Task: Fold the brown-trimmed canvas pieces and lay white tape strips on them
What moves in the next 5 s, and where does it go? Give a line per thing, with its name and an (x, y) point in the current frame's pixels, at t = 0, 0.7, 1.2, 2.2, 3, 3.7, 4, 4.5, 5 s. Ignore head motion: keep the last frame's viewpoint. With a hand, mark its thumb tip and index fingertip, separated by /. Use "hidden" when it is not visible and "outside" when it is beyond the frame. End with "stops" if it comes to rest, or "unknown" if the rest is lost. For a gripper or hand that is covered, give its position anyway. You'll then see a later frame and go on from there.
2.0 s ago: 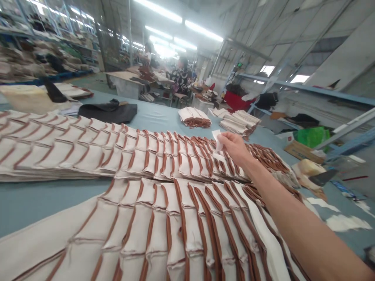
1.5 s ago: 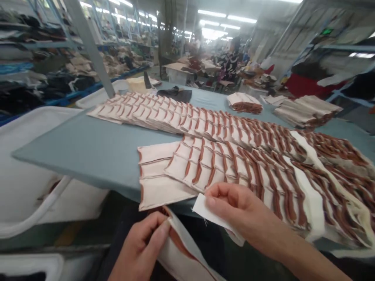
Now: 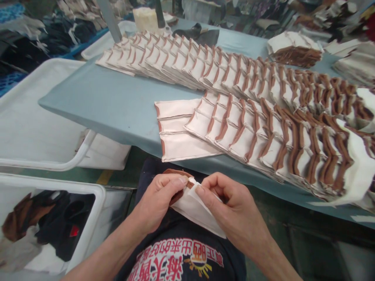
brown-trimmed canvas piece: (189, 205) (184, 203) (185, 205) (188, 213) (179, 218) (185, 226) (186, 225) (184, 224) (187, 226)
white tape strip: (202, 201) (196, 197) (198, 199) (202, 205) (200, 213) (206, 233) (206, 231) (201, 240) (214, 248)
left hand: (190, 180)/(185, 200) (186, 180)/(176, 199) (192, 190)/(193, 194) (186, 194)/(194, 202) (186, 193)/(198, 200) (184, 198)/(189, 201) (183, 192)/(191, 201) (184, 202)/(200, 203) (178, 207)/(194, 202)
right hand: (197, 187)/(202, 199) (191, 184)/(196, 193) (192, 185)/(197, 192) (190, 186)/(200, 196) (210, 174)/(209, 169) (200, 199)/(217, 206) (199, 196)/(211, 202) (196, 192)/(203, 203) (196, 198)/(209, 212)

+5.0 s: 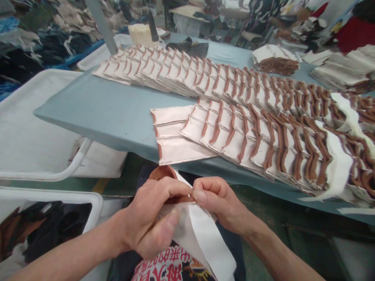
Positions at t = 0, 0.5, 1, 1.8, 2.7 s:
brown-trimmed canvas piece: (185, 222) (184, 232) (188, 231) (198, 246) (202, 238)
white tape strip: (210, 240) (212, 252) (209, 242) (206, 253) (213, 245)
left hand: (177, 206)/(191, 200) (190, 209)/(182, 222) (189, 207)/(183, 224) (193, 225)/(174, 234) (199, 224)/(175, 226)
right hand: (193, 196)/(205, 210) (196, 203)/(207, 219) (207, 208)/(209, 219) (198, 208)/(210, 224) (195, 205)/(204, 208)

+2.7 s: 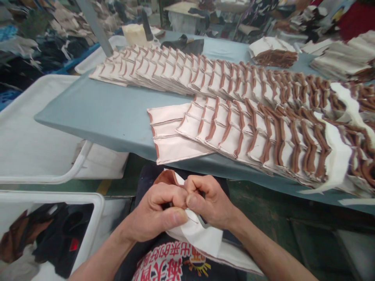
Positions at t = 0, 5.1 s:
right hand: (185, 199)/(198, 202) (335, 124)/(331, 137)

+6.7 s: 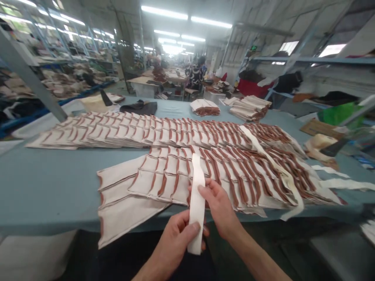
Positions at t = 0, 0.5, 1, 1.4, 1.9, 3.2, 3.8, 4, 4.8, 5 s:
stack of white tape strips: (197, 203) (161, 237) (114, 261) (110, 263) (115, 242) (131, 251) (126, 254) (126, 245) (122, 249) (121, 248)
left hand: (203, 221)/(205, 227) (155, 266)/(167, 273) (101, 280)/(126, 258) (101, 267)/(120, 261) (109, 254)/(124, 242) (118, 230)/(134, 223) (117, 243)/(136, 228) (125, 243)/(138, 229) (125, 236)/(135, 229) (125, 231)/(133, 225)
right hand: (198, 184)/(196, 187) (160, 218)/(159, 205) (112, 227)/(113, 214) (113, 213)/(107, 213) (110, 200)/(104, 203) outside/(146, 267) outside outside (139, 268)/outside (138, 280)/outside

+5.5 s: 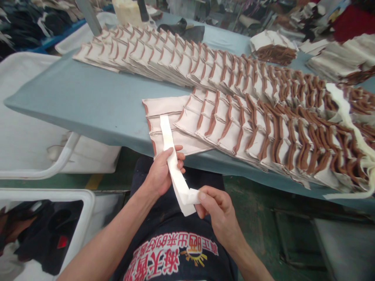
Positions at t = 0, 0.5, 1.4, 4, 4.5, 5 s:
stack of white tape strips: (174, 167) (172, 167) (164, 154) hidden hidden hidden
white tape strip: (191, 196) (185, 200) (177, 147) (275, 48) (251, 89) (243, 118)
left hand: (174, 150)/(181, 148) (174, 148)/(181, 147) (155, 143)/(182, 157) unknown
right hand: (198, 192)/(204, 217) (190, 198)/(197, 216) (177, 117)/(182, 132) outside/(311, 3) (272, 76)/(263, 89) (283, 118)/(266, 122)

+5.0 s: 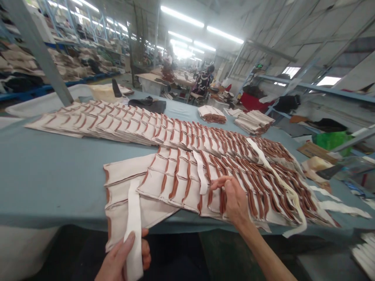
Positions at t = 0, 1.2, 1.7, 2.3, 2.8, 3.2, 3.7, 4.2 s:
stack of white tape strips: hidden (147, 251) (143, 251) (139, 247) (137, 239) (134, 250) (134, 250) (128, 249)
white tape strip: hidden hidden hidden outside (154, 265) outside (152, 252) (149, 192)
right hand: (226, 182)/(217, 184) outside outside (175, 280)/outside (157, 269)/(160, 278) outside (159, 250)/(158, 252) (151, 175)/(162, 177)

